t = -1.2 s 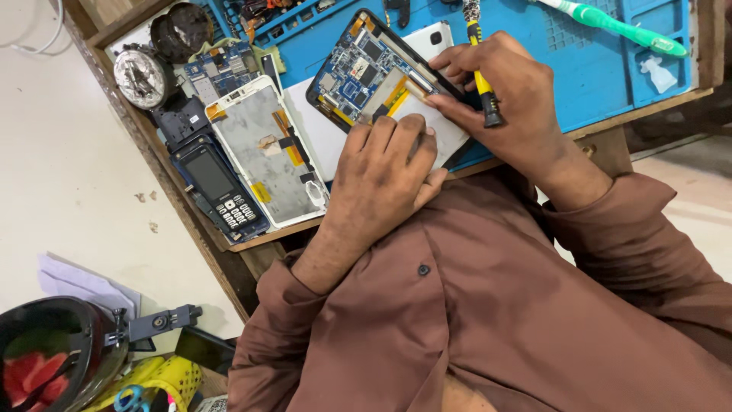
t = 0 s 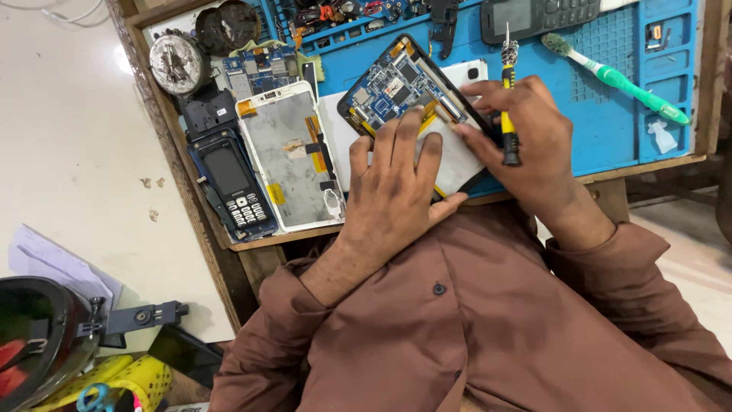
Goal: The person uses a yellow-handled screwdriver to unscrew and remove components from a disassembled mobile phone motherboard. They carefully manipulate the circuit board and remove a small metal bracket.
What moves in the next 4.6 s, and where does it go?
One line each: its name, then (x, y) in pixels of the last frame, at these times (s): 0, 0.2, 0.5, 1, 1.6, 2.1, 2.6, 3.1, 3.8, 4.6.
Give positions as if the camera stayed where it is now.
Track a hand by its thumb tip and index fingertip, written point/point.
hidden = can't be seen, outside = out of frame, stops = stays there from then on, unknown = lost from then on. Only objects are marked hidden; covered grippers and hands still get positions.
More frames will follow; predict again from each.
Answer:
yellow and black screwdriver: (508, 101) (494, 100) (495, 97) (496, 91) (494, 96) (495, 93) (500, 114) (444, 159) (521, 123) (523, 124)
opened black tablet with blue motherboard and battery: (417, 118) (417, 118) (416, 116) (414, 111) (411, 110) (407, 113) (388, 123) stops
left hand: (458, 200)/(431, 137) (458, 197)/(430, 134) (456, 192)/(426, 139) (454, 189)/(426, 141) (444, 183)/(422, 125) (428, 193)/(376, 117) (364, 186)/(350, 158) (366, 193)/(374, 170) (373, 197)/(378, 181) (372, 191)/(369, 182)
right hand: (458, 128)/(480, 106) (450, 123)/(471, 105) (451, 113)/(469, 103) (452, 110)/(472, 100) (450, 114)/(469, 108) (448, 114)/(470, 107) (460, 131)/(456, 123) (420, 180)/(414, 166) (512, 138)/(507, 130) (518, 141)/(509, 134)

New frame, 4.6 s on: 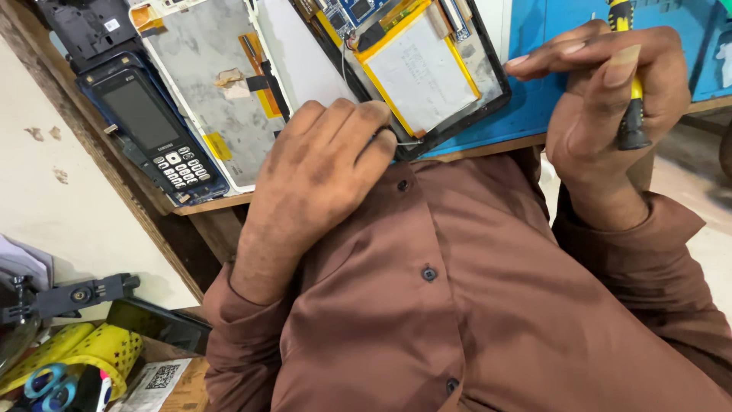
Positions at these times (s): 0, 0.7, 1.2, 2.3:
yellow and black screwdriver: (624, 48) (617, 49) (617, 55) (628, 86)
small metal bracket on thin wire: (419, 136) (416, 130) (413, 151) (379, 125)
left hand: (374, 152)/(371, 140) (390, 152)/(387, 140) (390, 176)/(394, 153) (376, 122)/(375, 117)
right hand: (617, 80)/(590, 62) (607, 75)/(586, 57) (613, 84)/(585, 56) (632, 92)/(575, 47)

